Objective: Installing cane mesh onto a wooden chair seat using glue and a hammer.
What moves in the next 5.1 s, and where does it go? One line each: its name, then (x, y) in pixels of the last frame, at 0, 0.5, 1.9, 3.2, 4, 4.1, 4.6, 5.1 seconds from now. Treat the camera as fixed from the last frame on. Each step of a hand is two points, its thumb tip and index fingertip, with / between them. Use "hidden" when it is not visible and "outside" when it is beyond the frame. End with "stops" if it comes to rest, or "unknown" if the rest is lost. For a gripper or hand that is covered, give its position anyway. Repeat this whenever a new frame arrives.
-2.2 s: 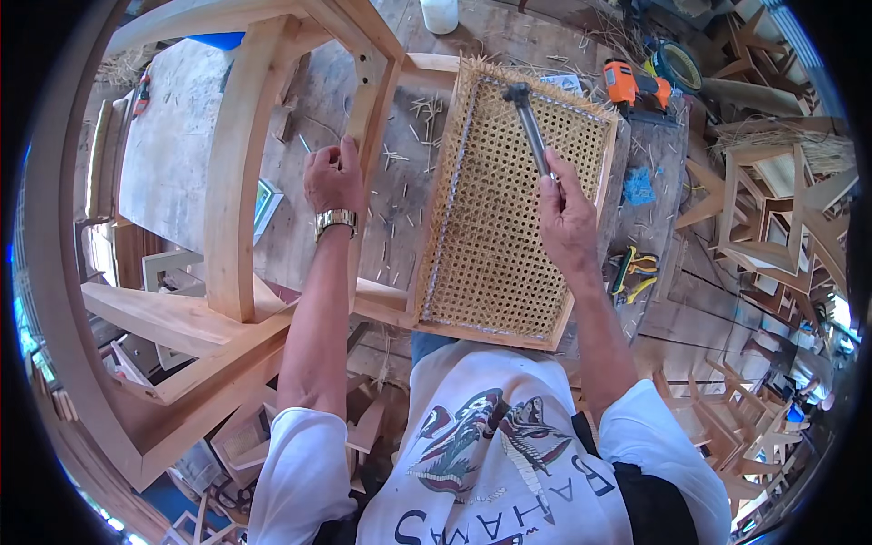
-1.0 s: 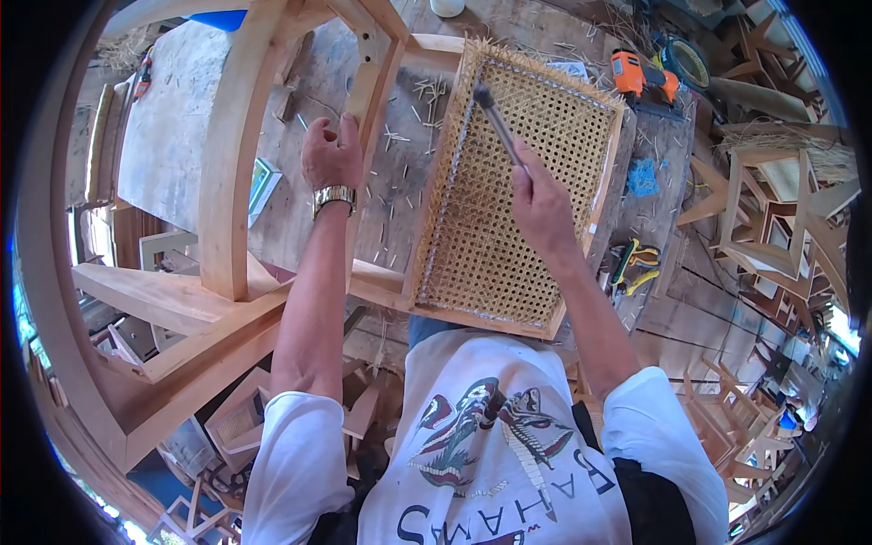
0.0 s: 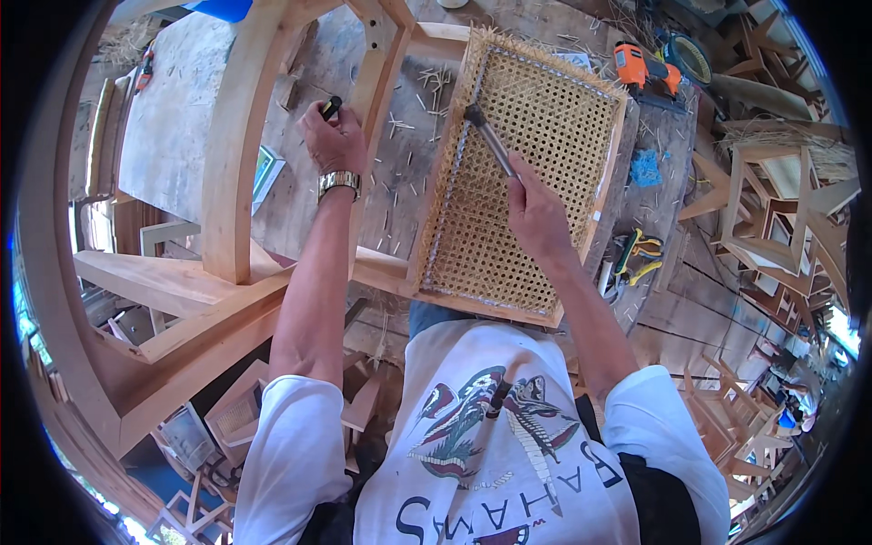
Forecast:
steel claw hammer: (492, 142) (494, 156) (638, 185) (673, 184) (668, 184) (658, 185) (642, 188) (654, 195)
black and yellow handled chisel: (330, 109) (331, 109) (304, 108) (306, 115) (313, 117) (314, 115) (315, 114) (302, 121)
blue plastic packet: (646, 168) (646, 168) (639, 161) (665, 154) (668, 149) stops
left hand: (347, 107)/(324, 103) (343, 104)/(326, 103) (328, 97)/(311, 102) (327, 103)/(311, 109) (333, 108)/(319, 113) (334, 107)/(318, 110) (334, 104)/(319, 110) (319, 106)/(307, 116)
right hand: (511, 180)/(514, 153) (514, 201)/(515, 173) (630, 201)/(633, 204) (668, 202)/(665, 208) (668, 188)/(654, 195) (656, 186)/(645, 196) (634, 190)/(624, 197) (640, 206)/(636, 218)

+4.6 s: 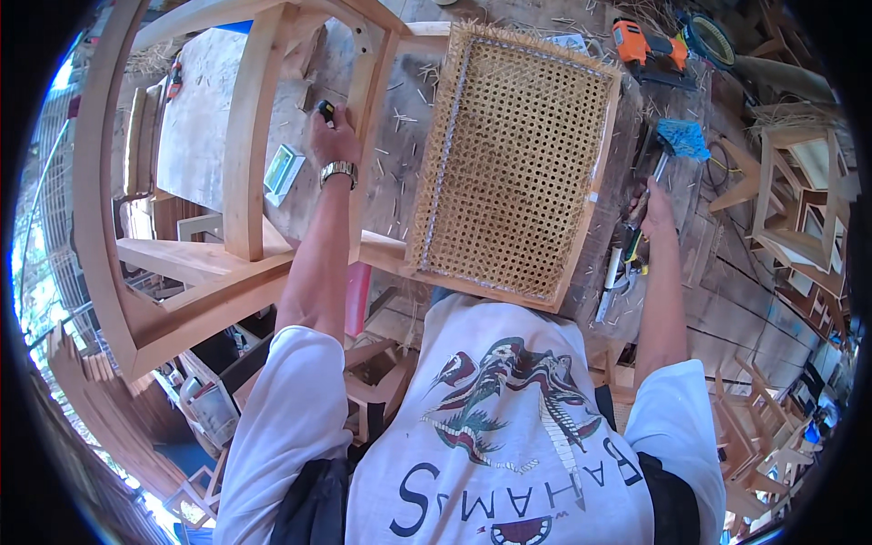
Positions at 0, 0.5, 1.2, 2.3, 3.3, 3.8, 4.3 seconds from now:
steel claw hammer: (657, 172) (666, 178) (647, 202) (630, 211) (613, 243) (662, 264) (662, 202)
black and yellow handled chisel: (327, 113) (317, 119) (397, 21) (427, 14) (580, 131) (631, 192) (631, 192)
white-handled chisel: (610, 275) (610, 275) hidden hidden hidden (635, 275) (623, 224)
left hand: (340, 104)/(329, 110) (328, 105)/(320, 115) (395, 10)/(392, 4) (434, 8)/outside (645, 196)/(648, 163) (737, 494)/(736, 484) (631, 245)/(613, 231)
right hand: (648, 174)/(639, 182) (651, 189)/(648, 203) (622, 230)/(617, 243) (610, 240)/(609, 253) (598, 269)/(607, 273) (630, 280)/(637, 290) (629, 232)/(637, 237)

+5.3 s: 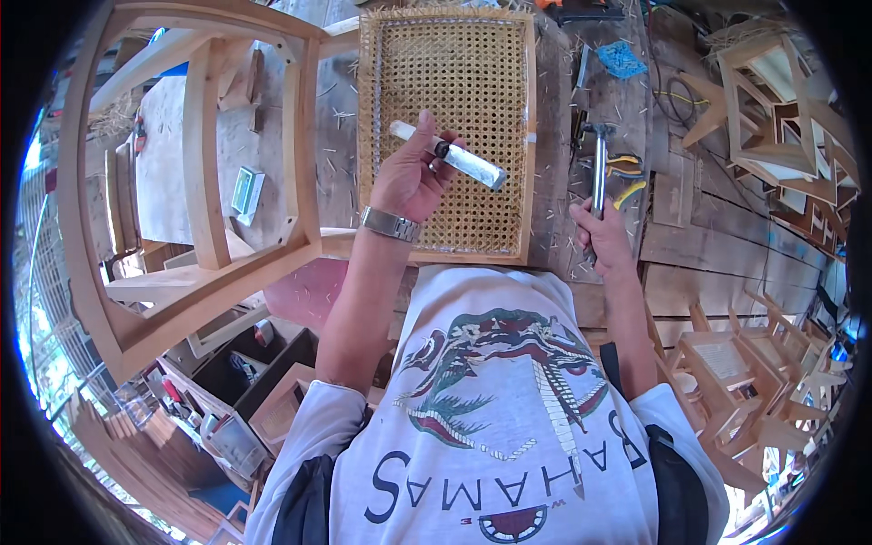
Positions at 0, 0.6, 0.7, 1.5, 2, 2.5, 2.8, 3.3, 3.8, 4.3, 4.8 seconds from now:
steel claw hammer: (599, 170) (577, 137) (574, 135) (535, 122) (509, 32) (454, 11) (451, 43) (495, 55) outside (505, 30) (470, 18)
white-handled chisel: (447, 153) (345, 71) (341, 51) (367, 9) (394, 5) (397, 9) (347, 4) (351, 9) (393, 6) (350, 6) (387, 14)
left hand: (419, 113)/(436, 130) (341, 63)/(340, 56) (343, 44)/(336, 38) (384, 19)/(376, 10) (398, 21)/(392, 2) (400, 21)/(398, 4) (363, 17)/(357, 4) (368, 17)/(362, 8) (397, 22)/(395, 4) (366, 18)/(364, 5) (389, 28)/(386, 13)
right hand: (573, 207)/(586, 207) (552, 184)/(566, 185) (549, 182)/(563, 183) (531, 165)/(538, 180) (500, 85)/(500, 85) (461, 62)/(471, 72) (472, 87)/(483, 100) (508, 99)/(515, 112) (465, 43)/(471, 53) (508, 77)/(511, 93) (490, 67)/(495, 80)

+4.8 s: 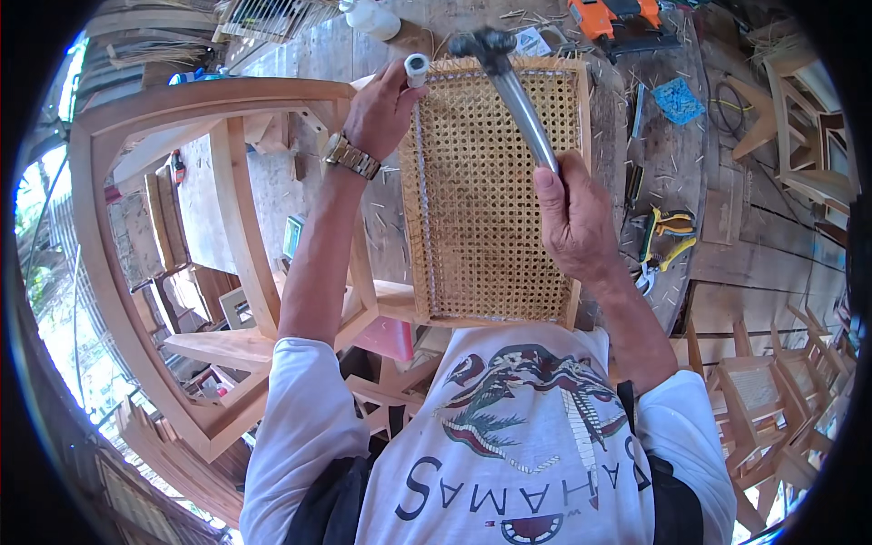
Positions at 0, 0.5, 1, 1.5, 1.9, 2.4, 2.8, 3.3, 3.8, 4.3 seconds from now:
steel claw hammer: (515, 98) (471, 103) (564, 98) (540, 93) (468, 97) (510, 99) (544, 110) (449, 127) (522, 98) (521, 105)
white-handled chisel: (416, 71) (418, 70) (370, 75) (408, 75) (411, 77) (368, 93) (378, 94) (424, 91) (353, 94) (379, 90)
left hand: (421, 89)/(415, 70) (426, 89)/(411, 77) (391, 86)/(385, 71) (415, 92)/(407, 77) (417, 95)/(407, 82) (394, 100)/(385, 88) (397, 102)/(392, 91) (415, 105)/(422, 100) (384, 97)/(376, 85) (400, 103)/(392, 92)
right hand: (541, 171)/(546, 178) (501, 154)/(515, 161) (569, 171)/(571, 179) (537, 184)/(536, 184) (490, 163)/(508, 170) (534, 162)/(546, 173) (562, 182)/(568, 189) (489, 174)/(505, 177) (538, 176)/(542, 181) (540, 186)/(544, 193)

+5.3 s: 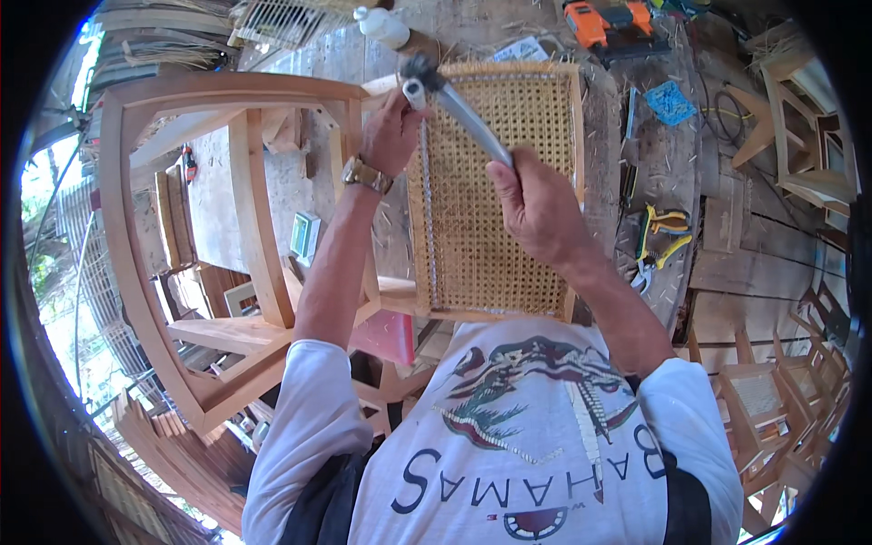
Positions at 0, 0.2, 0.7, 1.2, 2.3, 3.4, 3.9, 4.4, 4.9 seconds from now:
steel claw hammer: (461, 109) (461, 114) (519, 114) (463, 118) (456, 137) (508, 112) (456, 147) (529, 146) (481, 148)
white-handled chisel: (414, 94) (414, 96) (398, 110) (413, 104) (417, 116) (409, 122) (407, 121) (399, 125) (417, 122)
left hand: (425, 108)/(418, 91) (420, 107)/(414, 93) (413, 120)/(408, 109) (423, 122)/(416, 110) (423, 125)/(419, 114) (419, 133)/(415, 122) (416, 132)/(414, 119) (413, 138)/(410, 127) (423, 139)/(418, 123)
right hand: (494, 168)/(508, 169) (494, 158)/(508, 162) (538, 173)/(547, 184) (490, 182)/(505, 182) (485, 190)/(499, 190) (515, 196)/(527, 201) (488, 195)/(502, 194) (542, 205)/(551, 210) (497, 204)/(512, 204)

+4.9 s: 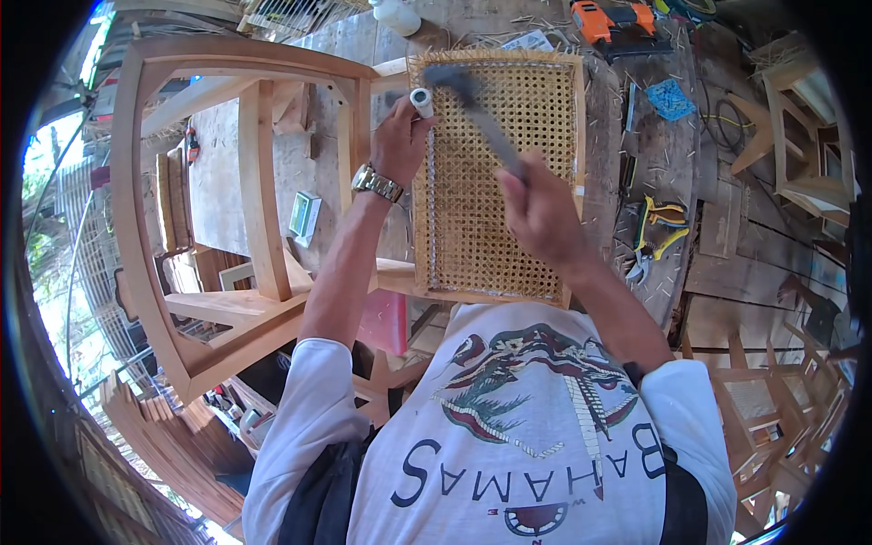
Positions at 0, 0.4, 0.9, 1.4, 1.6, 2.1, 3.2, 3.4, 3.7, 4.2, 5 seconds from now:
steel claw hammer: (484, 123) (456, 139) (513, 120) (509, 128) (482, 117) (511, 134) (474, 130) (474, 126) (529, 124) (481, 154) (563, 145)
white-handled chisel: (422, 104) (432, 102) (401, 109) (427, 112) (426, 112) (384, 111) (421, 121) (407, 119) (387, 131) (425, 127) (420, 127)
left hand: (428, 119)/(424, 104) (426, 120)/(427, 111) (417, 123)/(416, 111) (433, 127)/(426, 118) (434, 125)/(428, 115) (406, 121)/(403, 110) (431, 135)/(425, 127) (421, 132)/(418, 122) (407, 141)/(404, 130) (430, 145)/(425, 134) (425, 145)/(422, 135)
right hand: (498, 175)/(513, 177) (493, 174)/(508, 178) (528, 188)/(537, 193) (511, 194)/(523, 199) (504, 169)/(516, 176) (526, 191)/(535, 198) (490, 189)/(507, 190) (501, 176)/(518, 181) (539, 182)/(548, 190) (500, 201)/(508, 205) (539, 229)/(539, 229)

